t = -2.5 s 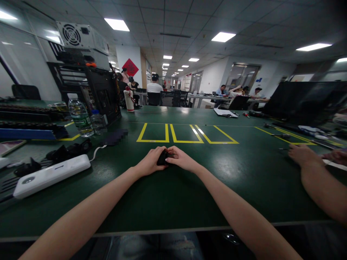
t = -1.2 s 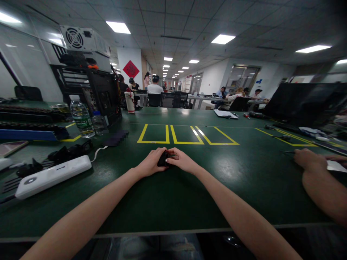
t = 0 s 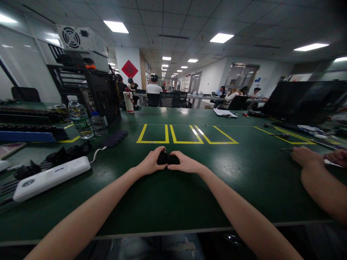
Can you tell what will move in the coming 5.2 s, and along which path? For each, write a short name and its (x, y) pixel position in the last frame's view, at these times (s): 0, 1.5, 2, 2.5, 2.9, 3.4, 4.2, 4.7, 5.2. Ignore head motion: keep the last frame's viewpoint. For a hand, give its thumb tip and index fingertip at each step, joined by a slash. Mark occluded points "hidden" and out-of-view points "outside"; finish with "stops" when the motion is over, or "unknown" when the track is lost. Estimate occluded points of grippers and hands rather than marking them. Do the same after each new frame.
black computer mouse: (164, 158) (68, 200) (131, 173) (161, 159) (162, 159) (164, 160) stops
left hand: (167, 166)/(168, 150) (75, 205)/(81, 182) (138, 184)/(139, 164) (166, 169)/(166, 152) (167, 169)/(167, 152) (169, 170)/(170, 153) stops
right hand: (170, 168)/(169, 155) (66, 208)/(73, 190) (134, 179)/(134, 167) (166, 163)/(164, 155) (167, 163)/(166, 156) (168, 165)/(169, 157) (169, 167)/(169, 158) (169, 163)/(169, 157) (170, 166)/(170, 158)

